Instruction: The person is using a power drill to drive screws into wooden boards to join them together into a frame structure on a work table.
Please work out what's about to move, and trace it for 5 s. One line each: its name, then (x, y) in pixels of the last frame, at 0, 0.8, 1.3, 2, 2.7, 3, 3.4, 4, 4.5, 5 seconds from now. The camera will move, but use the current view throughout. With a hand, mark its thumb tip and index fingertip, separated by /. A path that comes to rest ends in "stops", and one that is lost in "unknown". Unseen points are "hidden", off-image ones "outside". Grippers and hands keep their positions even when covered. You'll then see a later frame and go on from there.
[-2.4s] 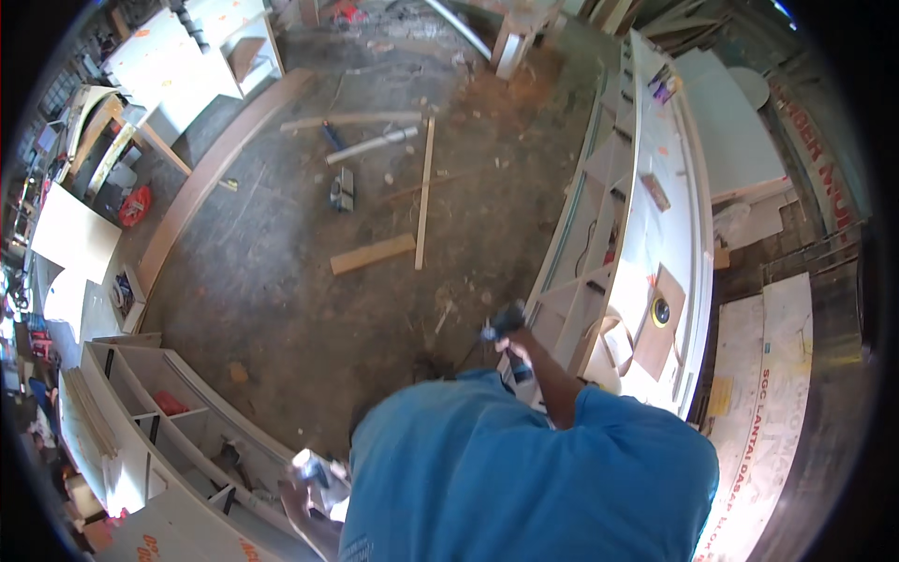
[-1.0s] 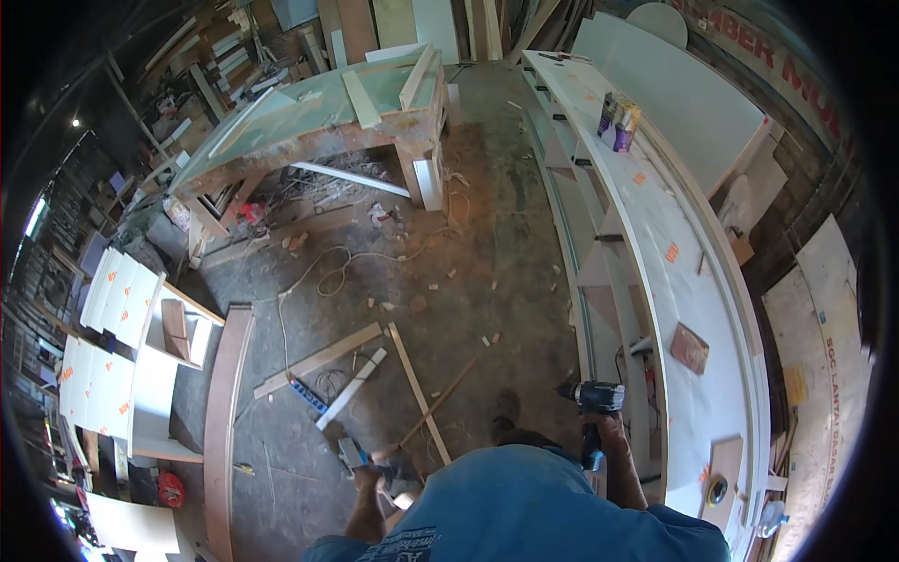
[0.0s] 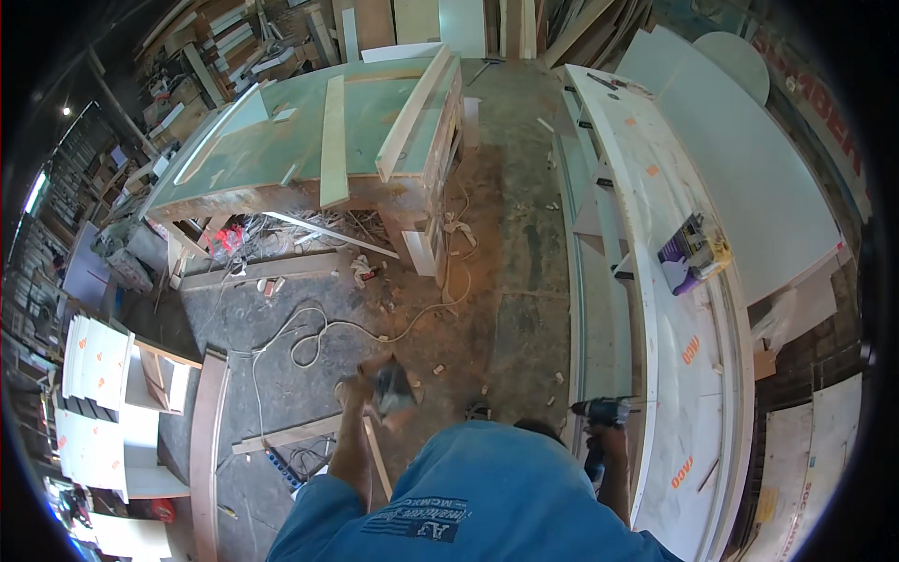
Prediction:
blue cordless drill: (604, 417) (608, 208) (591, 170) (565, 126) (531, 81) (512, 73) (507, 63) (514, 63) (511, 58) (502, 28)
small cardboard box of screws: (389, 389) (394, 152) (370, 99) (385, 107) (377, 118) (375, 123) (375, 119) (383, 102) stops
left hand: (365, 371)/(361, 385) (368, 157)/(363, 165) (350, 107)/(347, 115) (362, 108)/(359, 113) (371, 118)/(369, 124) (370, 123)/(370, 130) (370, 118)/(366, 127) (372, 99)/(370, 102) (375, 89)/(375, 91) (451, 42)/(449, 44)
right hand: (590, 430)/(594, 424) (601, 218)/(603, 214) (587, 176)/(588, 176) (563, 134)/(561, 133) (531, 85)/(531, 86) (512, 76)/(511, 77) (509, 66)/(508, 67) (515, 66)/(514, 69) (512, 62)/(511, 63) (501, 31)/(499, 32)

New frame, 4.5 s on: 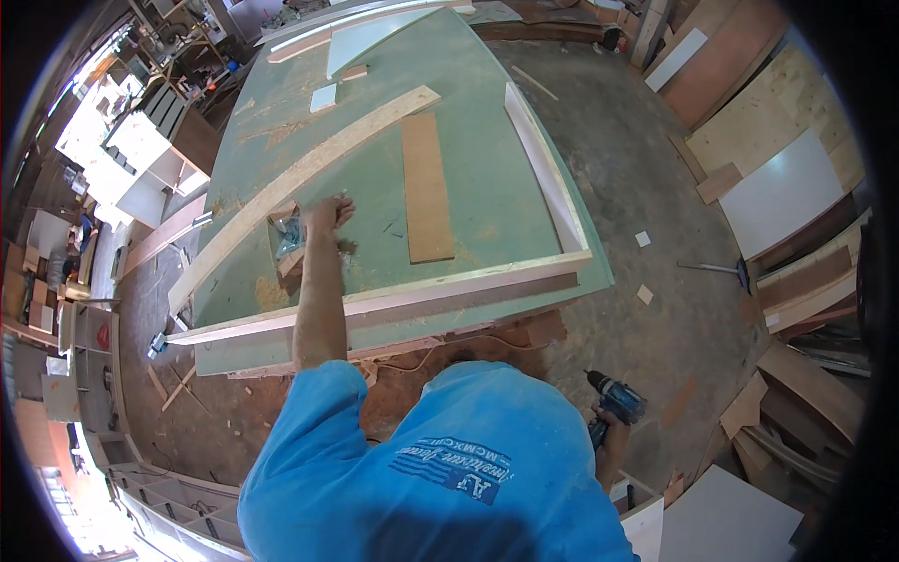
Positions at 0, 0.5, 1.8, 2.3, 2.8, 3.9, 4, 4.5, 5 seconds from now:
blue cordless drill: (618, 402) (671, 385) (625, 377) (602, 371) (600, 364) (594, 362) (596, 363) (597, 362) (589, 363)
L-shaped wooden board frame: (457, 285) (457, 285) (457, 285) (457, 285) (492, 273) stops
small metal screw: hidden hidden (588, 297) (585, 285) (581, 278) (574, 277) (574, 277) (577, 272) (569, 270)
left hand: (336, 196)/(342, 195) (555, 261)/(564, 254) (585, 285)/(581, 283) (553, 241)/(576, 245) (557, 250)/(574, 253) (570, 266)/(577, 256) stops
right hand: (600, 411)/(604, 404) (648, 394)/(656, 378) (606, 381)/(609, 364) (582, 375)/(591, 360) (578, 366)/(589, 351) (572, 365)/(580, 350) (574, 366)/(582, 351) (576, 363)/(585, 348) (567, 362)/(574, 352)

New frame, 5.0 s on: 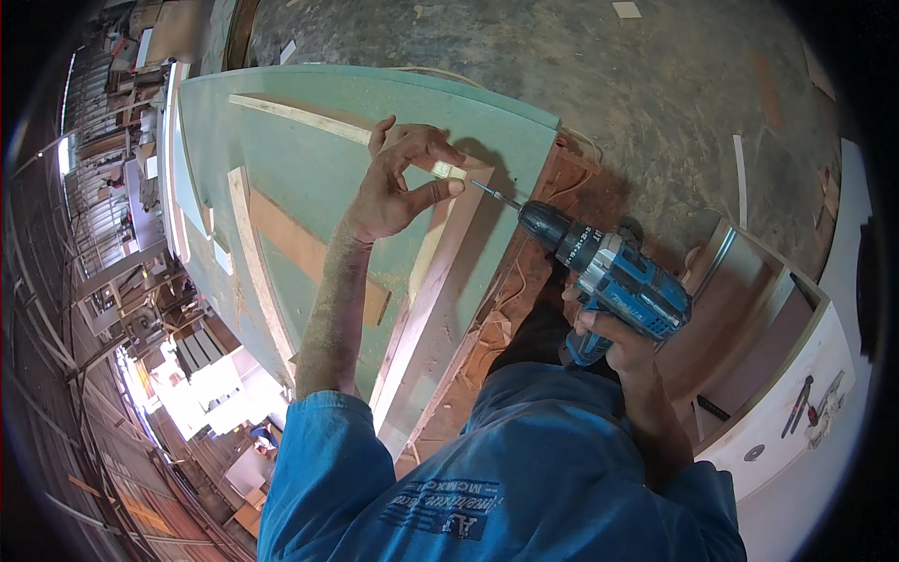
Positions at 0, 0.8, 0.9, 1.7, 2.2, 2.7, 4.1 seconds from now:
right hand: (584, 314)/(587, 286) (586, 315)/(587, 283) (586, 314)/(586, 281) (587, 313)/(585, 281) (582, 322)/(578, 302) (580, 325)/(576, 305) (577, 317)/(578, 291)

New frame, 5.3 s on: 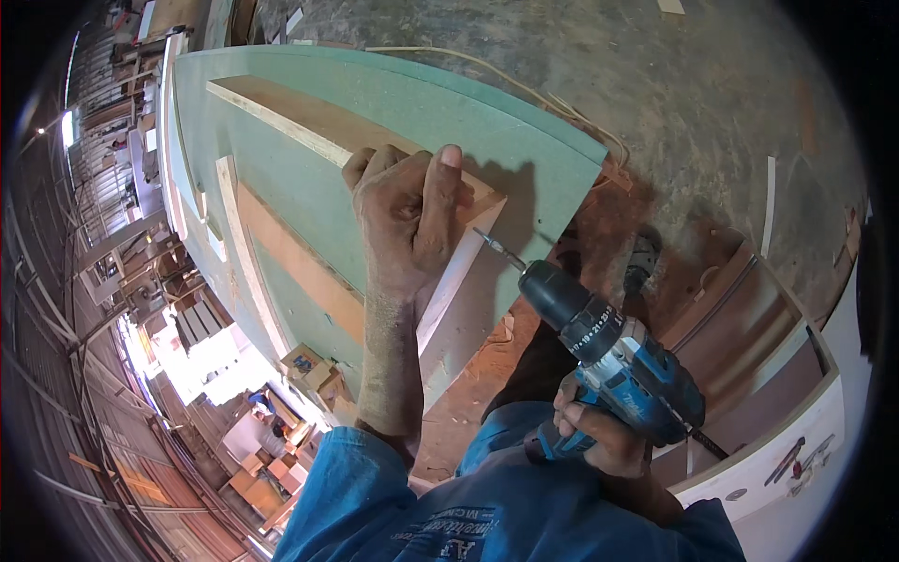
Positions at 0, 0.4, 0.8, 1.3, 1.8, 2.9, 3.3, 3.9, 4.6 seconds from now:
blue cordless drill: (624, 374) (623, 368) (621, 363) (616, 360) (616, 356) (609, 355) (603, 331) (650, 291) (619, 273)
L-shaped wooden board frame: (455, 267) (454, 268) (457, 264) (456, 265) (456, 267) (458, 266) (449, 285) stops
left hand: (456, 149)/(456, 197) (455, 154)/(455, 202) (452, 154)/(455, 199) (453, 154)/(456, 200) (454, 156)/(454, 203) (446, 157)/(457, 200) (448, 156)/(451, 201) (407, 203)/(461, 172) (417, 205)/(499, 194)
right hand: (573, 408)/(570, 392) (573, 407)/(568, 397) (569, 404)/(564, 385) (564, 398)/(558, 379) (564, 392)/(557, 371) (567, 384)/(566, 359) (590, 310)/(589, 305) (618, 328)/(619, 299) (585, 313)/(584, 278)

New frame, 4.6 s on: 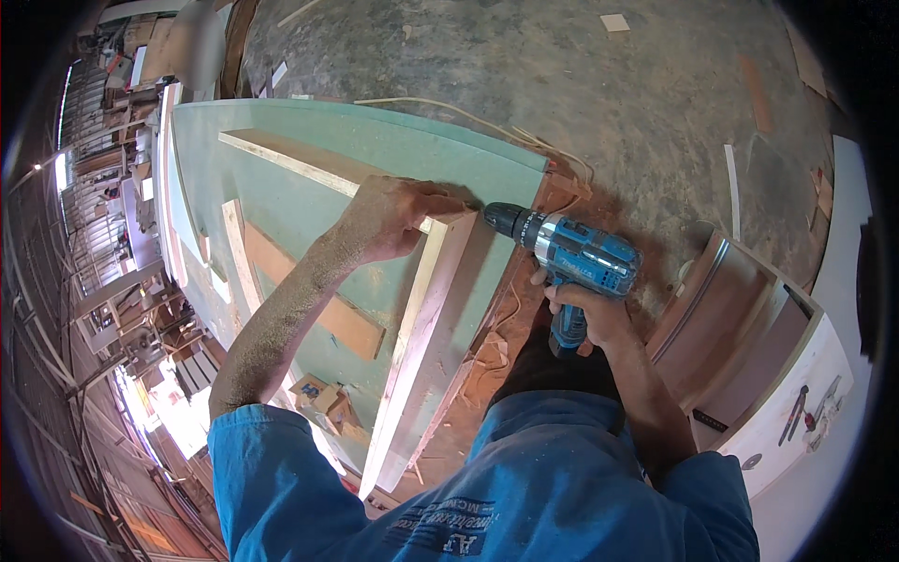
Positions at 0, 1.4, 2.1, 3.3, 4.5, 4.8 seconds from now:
blue cordless drill: (575, 256) (657, 275) (667, 305) (632, 335) (602, 307) (595, 302)
L-shaped wooden board frame: (434, 282) (420, 307) (420, 307) (420, 307) (421, 281) (423, 278)
small metal screw: hidden hidden (338, 330) (507, 250) (490, 229) (479, 219)
left hand: (408, 223)/(470, 207) (381, 204)/(367, 159) (335, 338)/(335, 337) (495, 243)/(500, 229) (404, 221)/(455, 202) (393, 226)/(465, 208)
right hand: (552, 293)/(547, 265) (631, 306)/(631, 281) (637, 337)/(644, 295) (601, 368)/(601, 346) (577, 338)/(577, 305) (569, 334)/(569, 301)

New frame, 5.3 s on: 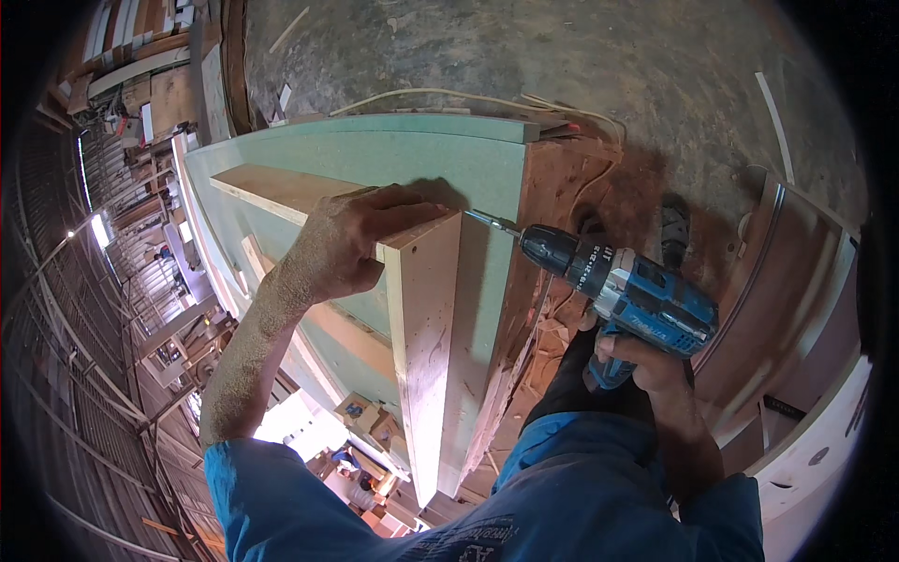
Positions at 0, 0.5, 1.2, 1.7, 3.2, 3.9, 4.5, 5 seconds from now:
small metal screw: (476, 216) (474, 218) (479, 231) (476, 233) (476, 233) (470, 231) (469, 232) (468, 238)
left hand: (375, 250)/(436, 214) (376, 248)/(444, 211) (386, 253)/(446, 212) (383, 246)/(447, 212) (402, 250)/(446, 210) (406, 257)/(441, 202) (418, 264)/(439, 207) (418, 260)/(439, 207)
right hand: (605, 343)/(604, 305) (599, 348)/(601, 315) (605, 355)/(607, 322) (604, 357)/(605, 328) (603, 356)/(601, 333) (604, 356)/(591, 331) (603, 355)/(593, 334) (596, 357)/(588, 338)

